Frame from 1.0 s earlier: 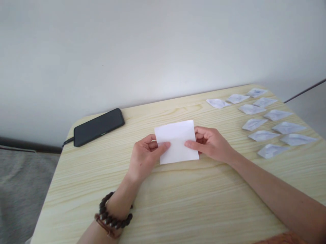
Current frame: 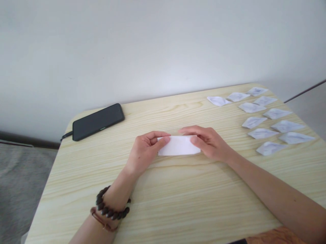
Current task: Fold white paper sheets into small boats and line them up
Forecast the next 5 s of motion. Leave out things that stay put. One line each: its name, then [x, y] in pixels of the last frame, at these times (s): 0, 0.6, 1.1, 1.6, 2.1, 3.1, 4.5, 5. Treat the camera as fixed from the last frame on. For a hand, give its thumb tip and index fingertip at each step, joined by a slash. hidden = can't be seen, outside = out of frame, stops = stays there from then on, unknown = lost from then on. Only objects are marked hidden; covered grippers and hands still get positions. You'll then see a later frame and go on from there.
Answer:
white paper sheet: [179, 146] [176, 145] [176, 145] [176, 146] [176, 146] [181, 153] [181, 153] [175, 147]
left hand: [171, 138]/[170, 137] [175, 139]/[171, 137] [174, 137]/[170, 138] [174, 139]/[170, 137] [175, 140]/[171, 137] [178, 145]/[179, 147] [173, 146]/[175, 148] [167, 141]/[164, 145]
right hand: [189, 139]/[177, 133] [183, 139]/[180, 141] [183, 140]/[180, 142] [182, 141]/[179, 142] [183, 140]/[180, 141] [181, 145]/[181, 148] [182, 144]/[184, 146] [185, 137]/[183, 140]

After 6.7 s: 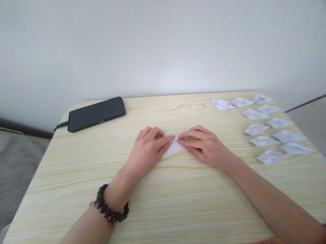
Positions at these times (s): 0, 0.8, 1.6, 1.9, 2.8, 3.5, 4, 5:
white paper sheet: [173, 147] [175, 144] [176, 144] [176, 144] [174, 153] [177, 157] [176, 134] [178, 132]
left hand: [169, 143]/[175, 137] [175, 143]/[173, 139] [175, 143]/[172, 138] [175, 143]/[175, 134] [178, 143]/[174, 148] [173, 147]/[181, 151] [167, 139]/[170, 137] [179, 151]/[185, 139]
right hand: [186, 145]/[177, 144] [189, 142]/[181, 143] [195, 142]/[188, 147] [188, 142]/[181, 139] [183, 146]/[184, 152] [184, 145]/[187, 145] [185, 149]/[181, 141] [188, 132]/[191, 133]

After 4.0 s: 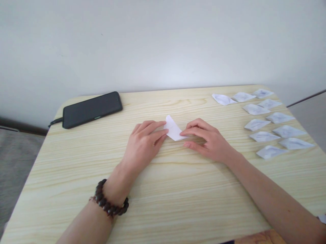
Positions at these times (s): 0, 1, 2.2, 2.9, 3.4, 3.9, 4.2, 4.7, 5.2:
left hand: [166, 135]/[169, 133] [177, 147]/[184, 135] [172, 144]/[183, 138] [172, 145]/[183, 140] [172, 144]/[182, 136] stops
right hand: [183, 145]/[180, 136] [187, 128]/[190, 128] [187, 132]/[190, 132] [186, 132]/[189, 131] [188, 131]/[189, 130] [186, 131]/[190, 130] [187, 130]/[190, 130] [186, 133]/[188, 130] [185, 134]/[186, 127]

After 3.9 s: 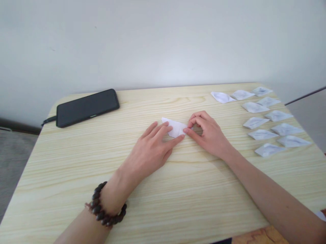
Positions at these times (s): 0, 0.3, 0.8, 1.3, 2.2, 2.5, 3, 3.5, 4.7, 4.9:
white paper sheet: [175, 128] [176, 128] [176, 128] [176, 128] [176, 128] [176, 127] [176, 128] [176, 128] [175, 134] [175, 135]
left hand: [170, 144]/[183, 137] [171, 143]/[182, 135] [171, 143]/[183, 134] [172, 143]/[182, 136] [171, 144]/[182, 137] [171, 143]/[181, 136] [171, 143]/[182, 136] [173, 143]/[181, 137] [171, 136]/[170, 128] [171, 137]/[171, 130]
right hand: [185, 130]/[189, 128] [186, 128]/[188, 129] [184, 132]/[187, 128] [184, 132]/[184, 126] [184, 132]/[182, 128] [184, 132]/[182, 127] [185, 132]/[182, 129] [193, 129]/[184, 123] [182, 137]/[180, 126] [181, 138]/[179, 128]

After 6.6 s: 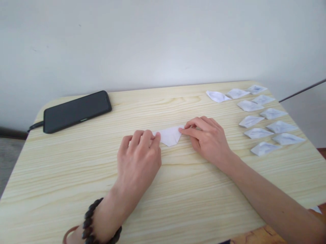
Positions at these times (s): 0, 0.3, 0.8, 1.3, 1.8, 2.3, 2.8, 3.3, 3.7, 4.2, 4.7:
white paper sheet: [170, 136] [169, 136] [170, 138] [170, 140] [171, 139] [173, 141] [173, 142] [173, 143] [174, 145] [172, 139] [173, 143]
left hand: [154, 143]/[160, 137] [152, 141]/[154, 141] [164, 142]/[163, 131] [162, 138]/[165, 131] [163, 139]/[169, 134] [164, 144]/[169, 143] [168, 142]/[168, 137] [165, 145]/[165, 141] [167, 145]/[171, 145] [166, 138]/[166, 136] [166, 139]/[166, 136]
right hand: [190, 131]/[179, 132] [187, 132]/[179, 133] [181, 135]/[178, 132] [179, 138]/[178, 139] [182, 135]/[181, 135] [185, 139]/[185, 141] [182, 142]/[183, 140] [182, 143]/[180, 144] [186, 143]/[178, 143] [181, 137]/[181, 138] [179, 141]/[180, 138]

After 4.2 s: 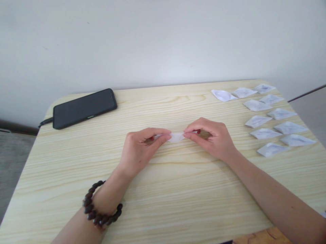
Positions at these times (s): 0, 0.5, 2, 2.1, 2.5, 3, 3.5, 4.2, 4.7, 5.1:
white paper sheet: [177, 137] [177, 141] [174, 131] [174, 131] [173, 129] [173, 132] stops
left hand: [170, 136]/[170, 133] [171, 137]/[171, 134] [164, 135]/[166, 135] [164, 135]/[166, 134] [165, 135]/[164, 136] [166, 136]/[171, 131] [166, 136]/[172, 132] [164, 134]/[168, 128] [157, 137]/[174, 139] [152, 136]/[163, 141]
right hand: [186, 136]/[186, 136] [183, 140]/[184, 137] [186, 136]/[188, 137] [186, 134]/[188, 136] [185, 132]/[186, 131] [184, 133]/[182, 133] [183, 133]/[179, 133] [191, 133]/[176, 141] [195, 134]/[184, 142] [197, 133]/[188, 141]

